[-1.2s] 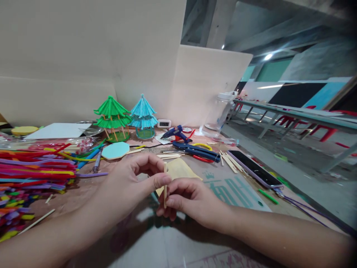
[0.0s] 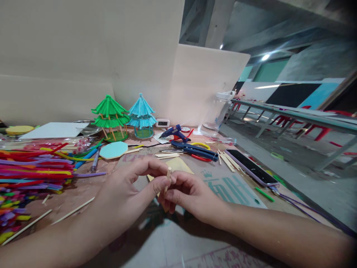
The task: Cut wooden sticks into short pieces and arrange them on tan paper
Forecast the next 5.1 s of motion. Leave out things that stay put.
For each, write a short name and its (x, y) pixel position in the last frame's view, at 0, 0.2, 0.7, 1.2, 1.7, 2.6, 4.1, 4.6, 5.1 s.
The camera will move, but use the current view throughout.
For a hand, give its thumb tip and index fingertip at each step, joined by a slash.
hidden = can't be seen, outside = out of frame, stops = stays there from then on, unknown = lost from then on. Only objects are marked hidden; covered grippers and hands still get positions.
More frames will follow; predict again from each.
short wooden stick: (167, 181) (164, 170) (164, 184) (162, 188) (172, 177) (167, 194) (165, 196) (169, 199) (170, 194)
tan paper sheet: (174, 173) (174, 173) (174, 173) (164, 187) (158, 191) (164, 182) stops
left hand: (168, 174)/(167, 179) (163, 164)/(158, 167) (168, 190)/(168, 197) (166, 192)/(166, 198) (167, 184)/(168, 194) (161, 199)/(166, 187) stops
right hand: (160, 195)/(167, 194) (166, 183)/(168, 179) (161, 185)/(161, 174) (161, 192)/(163, 191) (168, 172)/(169, 178) (158, 199)/(166, 203) (159, 198)/(164, 201) (158, 201)/(164, 205) (158, 200)/(164, 204)

